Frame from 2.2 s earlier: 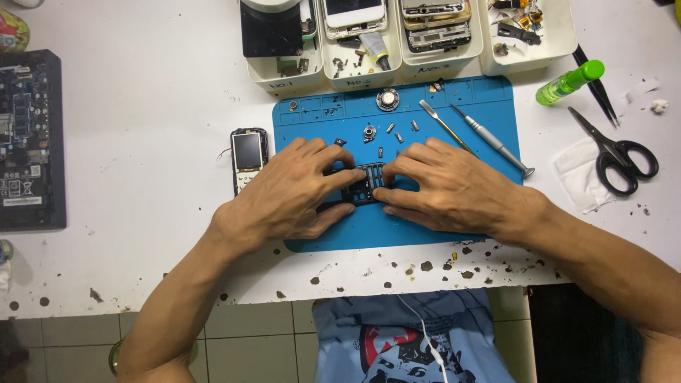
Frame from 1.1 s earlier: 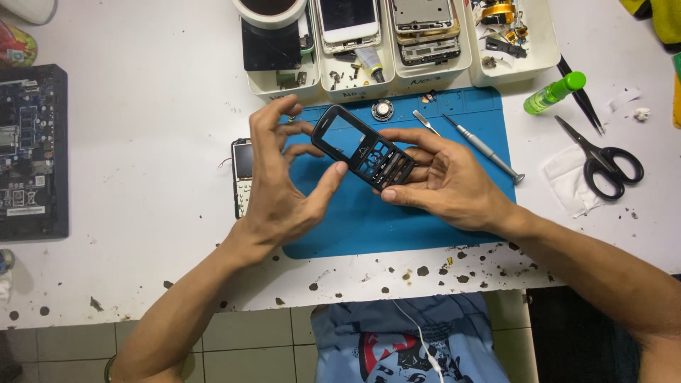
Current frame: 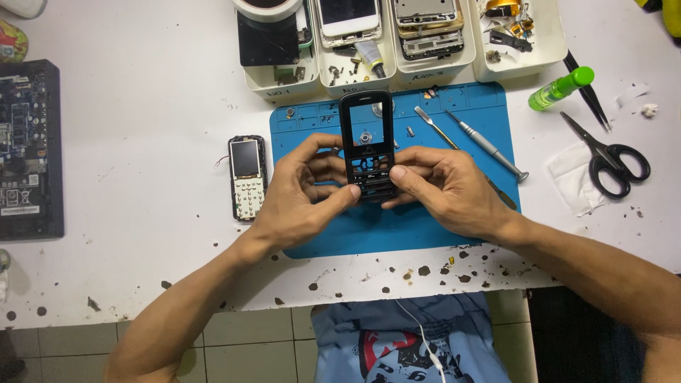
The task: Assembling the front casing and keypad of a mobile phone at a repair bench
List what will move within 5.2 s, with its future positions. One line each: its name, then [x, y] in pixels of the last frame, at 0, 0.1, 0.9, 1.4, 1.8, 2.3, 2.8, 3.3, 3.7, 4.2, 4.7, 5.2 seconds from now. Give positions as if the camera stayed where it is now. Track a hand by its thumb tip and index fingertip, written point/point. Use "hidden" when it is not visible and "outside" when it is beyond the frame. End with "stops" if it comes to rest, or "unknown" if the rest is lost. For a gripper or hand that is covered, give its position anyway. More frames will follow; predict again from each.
black phone front casing: [368, 147] [368, 148] [364, 152] [364, 152] [363, 152] [366, 148] [368, 145] [371, 143] [361, 150] [377, 156] [383, 149] [393, 148]
left hand: [354, 188]/[355, 144] [353, 190]/[354, 147] [363, 196]/[349, 147] [347, 189]/[347, 145] [344, 187]/[346, 152] [361, 180]/[362, 164] [357, 177]/[362, 161] [356, 173]/[359, 154] [353, 177]/[354, 161] [371, 188]/[369, 168] [366, 180]/[372, 152] [356, 175]/[346, 149]
right hand: [393, 172]/[374, 169] [392, 174]/[374, 171] [390, 179]/[374, 180] [391, 179]/[376, 177] [388, 178]/[374, 177] [391, 172]/[373, 171] [394, 168]/[378, 162] [395, 166]/[378, 159] [387, 172]/[372, 164] [384, 179]/[380, 152] [381, 175]/[378, 158] [379, 177]/[379, 165]

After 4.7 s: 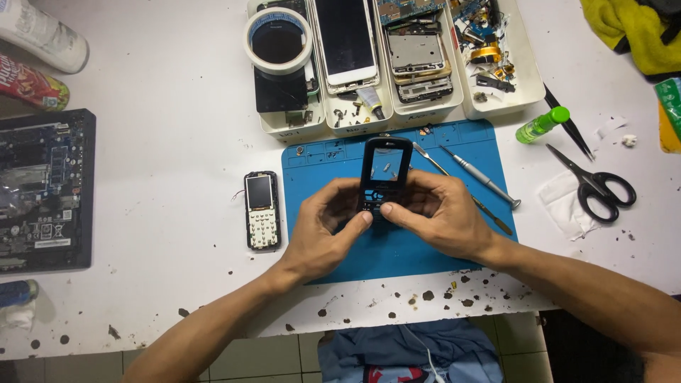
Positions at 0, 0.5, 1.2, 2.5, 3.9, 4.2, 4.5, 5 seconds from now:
black phone front casing: [384, 183] [393, 182] [401, 238] [379, 224] stops
thin gold metal spudger: [461, 185] [461, 185] [461, 185] [461, 185] [467, 186] [466, 203] [466, 212] [473, 218]
left hand: [370, 211]/[374, 186] [361, 207]/[351, 183] [357, 201]/[367, 188] [364, 210]/[364, 179] [371, 214]/[372, 180] [371, 216]/[372, 182] [368, 214]/[369, 181] [367, 212]/[368, 179]
right hand: [383, 206]/[380, 192] [381, 209]/[381, 198] [404, 204]/[392, 218] [473, 185]/[479, 163] [434, 200]/[424, 190] [431, 208]/[420, 204] [421, 214]/[412, 208] [429, 214]/[417, 217]

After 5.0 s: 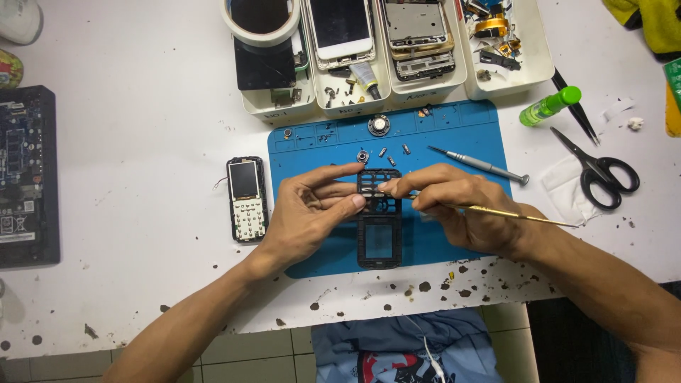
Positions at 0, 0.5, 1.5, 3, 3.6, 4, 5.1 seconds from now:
black phone front casing: [379, 217] [377, 218] [375, 217] [360, 180] [367, 172] [366, 171] [386, 178]
thin gold metal spudger: [479, 210] [470, 225] [476, 233] [471, 138] [466, 146] [473, 145] [479, 149]
left hand: [364, 202]/[364, 165] [363, 204]/[364, 166] [358, 201]/[359, 163] [343, 194]/[331, 184] [341, 218]/[350, 216] [341, 217]/[351, 216] [377, 218]/[376, 193]
right hand: [432, 205]/[419, 209] [416, 218]/[411, 216] [421, 221]/[408, 220] [478, 151]/[469, 132] [475, 153]/[467, 140] [464, 154]/[459, 126] [389, 203]/[392, 199]

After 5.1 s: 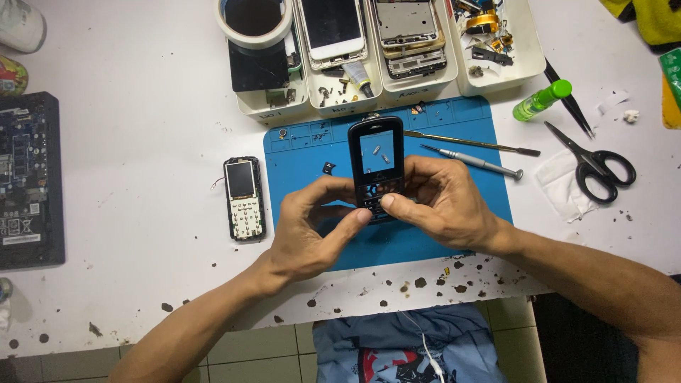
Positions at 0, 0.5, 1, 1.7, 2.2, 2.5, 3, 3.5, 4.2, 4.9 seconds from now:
black phone front casing: [377, 173] [364, 165] [364, 170] [365, 163] [362, 167] [361, 169] [369, 159] [362, 164] [357, 170] [357, 170]
left hand: [369, 214]/[367, 189] [357, 196]/[355, 184] [355, 198]/[354, 187] [350, 193]/[356, 179] [351, 198]/[349, 188] [352, 202]/[348, 187] [331, 175]/[343, 158] [349, 204]/[359, 182] [341, 209]/[357, 192] [333, 207]/[351, 192]
right hand: [379, 198]/[382, 195] [385, 185]/[380, 197] [377, 194]/[375, 198] [384, 192]/[373, 183] [382, 196]/[371, 187] [382, 199]/[369, 186] [392, 188]/[377, 174] [383, 196]/[370, 182] [375, 199]/[364, 187] [376, 199]/[364, 187]

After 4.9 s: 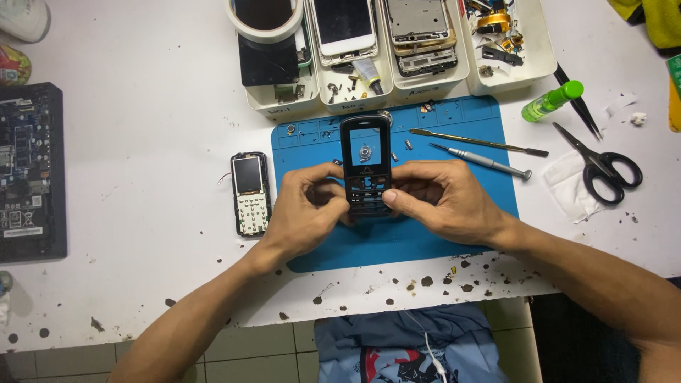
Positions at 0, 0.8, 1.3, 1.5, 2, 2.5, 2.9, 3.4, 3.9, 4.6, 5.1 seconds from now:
black phone front casing: [367, 167] [367, 166] [371, 159] [375, 155] [367, 165] [358, 172] [370, 159] [365, 165] [368, 162] [362, 170] [370, 159]
left hand: [342, 204]/[361, 189] [360, 197]/[359, 170] [332, 156]/[338, 136] [335, 159]/[325, 147] [360, 199]/[363, 180] [354, 173]/[353, 176] [328, 150]/[332, 176] [358, 200]/[362, 183] [349, 202]/[369, 177] [356, 181]/[356, 174] [361, 190]/[365, 166]
right hand: [387, 197]/[374, 185] [386, 194]/[373, 181] [391, 187]/[374, 175] [397, 183]/[382, 172] [386, 193]/[375, 181] [380, 199]/[364, 185] [392, 187]/[379, 175] [384, 192]/[371, 180] [387, 191]/[373, 181] [383, 196]/[369, 185] [390, 187]/[377, 176]

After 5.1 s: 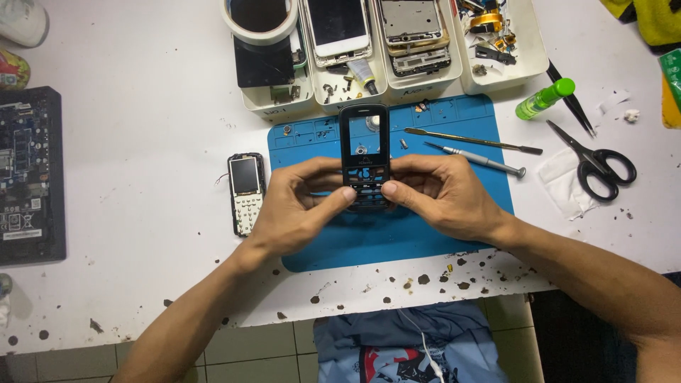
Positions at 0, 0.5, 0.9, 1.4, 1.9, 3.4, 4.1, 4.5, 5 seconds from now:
black phone front casing: [365, 157] [361, 169] [369, 158] [355, 144] [353, 145] [352, 137] stops
silver precision screwdriver: [476, 159] [476, 159] [476, 159] [476, 159] [476, 159] [473, 153] [447, 149] [442, 150] [436, 139]
left hand: [356, 189]/[360, 165] [362, 203]/[352, 188] [351, 198]/[365, 173] [356, 188]/[355, 167] [366, 188]/[361, 176] [345, 179]/[346, 162] [345, 178]/[343, 161] [348, 180]/[345, 167] [351, 182]/[348, 164]
right hand: [385, 185]/[372, 175] [380, 194]/[367, 183] [391, 186]/[377, 174] [380, 179]/[378, 171] [374, 176]/[374, 166] [476, 161]/[476, 149] [447, 156]/[443, 144] [432, 160]/[442, 142] [430, 143]/[436, 131]

